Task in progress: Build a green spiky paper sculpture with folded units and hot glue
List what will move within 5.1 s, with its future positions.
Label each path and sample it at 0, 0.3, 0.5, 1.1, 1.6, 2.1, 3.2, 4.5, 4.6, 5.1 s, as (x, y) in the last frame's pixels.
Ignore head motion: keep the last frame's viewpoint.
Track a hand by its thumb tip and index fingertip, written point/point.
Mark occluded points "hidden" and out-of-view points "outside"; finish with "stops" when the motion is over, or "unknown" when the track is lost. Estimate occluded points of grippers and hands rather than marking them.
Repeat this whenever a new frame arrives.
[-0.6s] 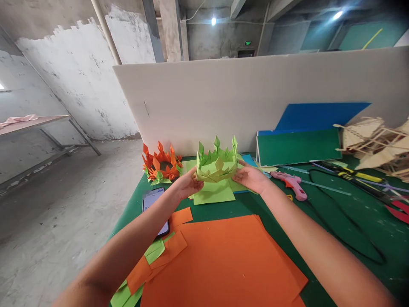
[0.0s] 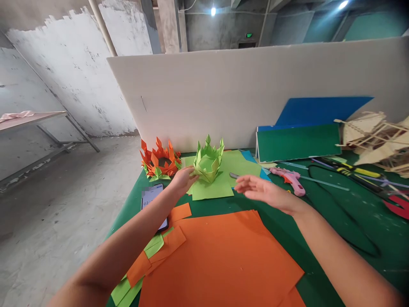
small orange paper sheet: hidden hidden hidden hidden hidden hidden (239, 254) (245, 272) (249, 270) (236, 263)
large orange paper sheet: (222, 260) (222, 260) (222, 260) (217, 270) (217, 277) (218, 277) (215, 279) (220, 283) stops
left hand: (195, 170)/(194, 164) (204, 185)/(199, 177) (234, 241)/(222, 235) outside outside outside/(263, 295) (235, 272)/(229, 223) (217, 217)/(208, 203) (216, 215)/(207, 203) (212, 213)/(213, 210)
right hand: (246, 195)/(236, 183) (261, 260)/(231, 225) (257, 261)/(232, 227) (243, 224)/(243, 223) (236, 261)/(224, 220) (245, 234)/(240, 227) (235, 232)/(227, 215) (259, 244)/(251, 239) (258, 232)/(253, 231) (253, 247)/(244, 239)

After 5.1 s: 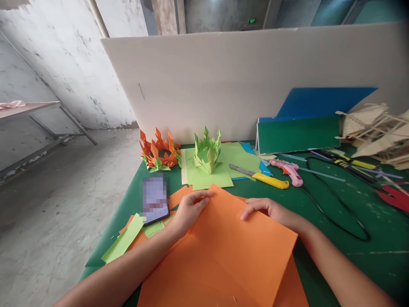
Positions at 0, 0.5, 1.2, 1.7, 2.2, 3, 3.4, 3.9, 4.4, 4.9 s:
small orange paper sheet: (235, 243) (224, 229) (228, 229) (226, 216) (229, 214) (221, 218) (223, 226) stops
left hand: (212, 198)/(213, 196) (218, 200)/(224, 205) (228, 218)/(223, 203) (224, 207)/(219, 195) (219, 201)/(223, 199) (212, 204)/(208, 199) (210, 208)/(215, 211) (209, 210)/(214, 213) (211, 211)/(214, 217) (216, 218)/(210, 223)
right hand: (252, 228)/(243, 221) (247, 221)/(236, 214) (239, 216)/(233, 208) (235, 205)/(227, 196) (234, 204)/(229, 199) (230, 210)/(230, 186) (223, 224)/(211, 208) (224, 225)/(212, 207) (223, 229)/(213, 209) (224, 226)/(213, 210)

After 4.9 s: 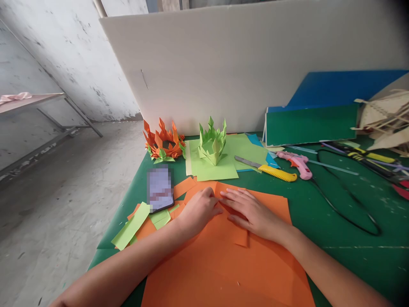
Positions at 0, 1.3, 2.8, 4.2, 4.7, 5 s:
yellow utility knife: (268, 170) (267, 168) (277, 185) (267, 200) (264, 204) (264, 204)
small orange paper sheet: (228, 217) (231, 214) (224, 205) (228, 209) stops
left hand: (221, 207)/(215, 212) (209, 202)/(219, 206) (223, 203)/(219, 202) (227, 211)/(230, 195) (229, 214)/(234, 198) (230, 215)/(234, 197)
right hand: (229, 216)/(218, 200) (265, 174)/(265, 168) (270, 189)/(276, 184) (265, 203)/(269, 198) (264, 206)/(259, 199) (264, 205)/(255, 199)

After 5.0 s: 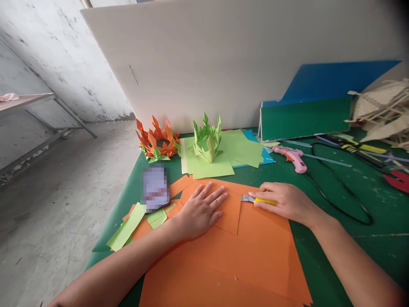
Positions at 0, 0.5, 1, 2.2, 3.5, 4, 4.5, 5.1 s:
yellow utility knife: (258, 200) (259, 198) (255, 195) (251, 199) (260, 178) (264, 180) stops
small orange paper sheet: (222, 209) (222, 210) (222, 210) (226, 219) (227, 215) (228, 230) (231, 264) (235, 276)
large orange paper sheet: (222, 246) (222, 246) (222, 246) (222, 246) (222, 246) (222, 246) (222, 246) (240, 232)
left hand: (223, 213)/(228, 195) (223, 214)/(228, 196) (223, 215)/(229, 196) (226, 226)/(225, 199) (220, 214)/(220, 196) (223, 217)/(224, 218) (234, 245)/(237, 235) (242, 265)/(246, 250)
right hand: (257, 201)/(250, 195) (260, 199)/(252, 193) (256, 195)/(248, 189) (252, 199)/(245, 193) (250, 191)/(243, 183) (243, 205)/(238, 187) (243, 203)/(238, 195) (243, 203)/(246, 200)

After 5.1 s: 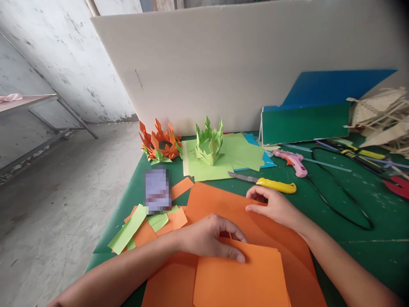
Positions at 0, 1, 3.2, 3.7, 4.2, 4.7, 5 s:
small orange paper sheet: (240, 277) (232, 269) (232, 269) (232, 269) hidden hidden hidden
large orange paper sheet: (246, 232) (267, 151) (244, 222) (228, 198) (236, 218) (233, 210) (233, 210)
left hand: (247, 266)/(250, 252) (236, 221)/(236, 206) (185, 171)/(207, 176) unknown
right hand: (246, 205)/(249, 203) (295, 172)/(294, 167) (272, 206)/(263, 204) (262, 185)/(258, 186) (263, 186)/(263, 189) (255, 189)/(247, 172) (246, 194)/(245, 172)

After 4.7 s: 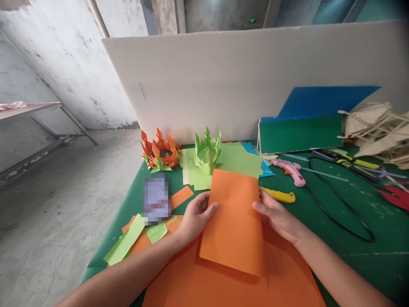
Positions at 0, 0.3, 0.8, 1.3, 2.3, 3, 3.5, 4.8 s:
large orange paper sheet: (233, 222) (234, 222) (234, 220) (234, 221) (238, 224) (237, 227) (237, 229) (223, 247)
left hand: (219, 203)/(220, 196) (219, 203)/(220, 193) (218, 200)/(220, 189) (217, 202)/(219, 189) (218, 208)/(213, 187) (214, 206)/(214, 197) (217, 207)/(214, 197) (203, 220)/(202, 211)
right hand: (254, 201)/(247, 183) (246, 206)/(244, 183) (245, 203)/(245, 181) (245, 204)/(247, 181) (250, 209)/(249, 186) (246, 211)/(247, 184) (246, 213)/(247, 186) (239, 235)/(226, 222)

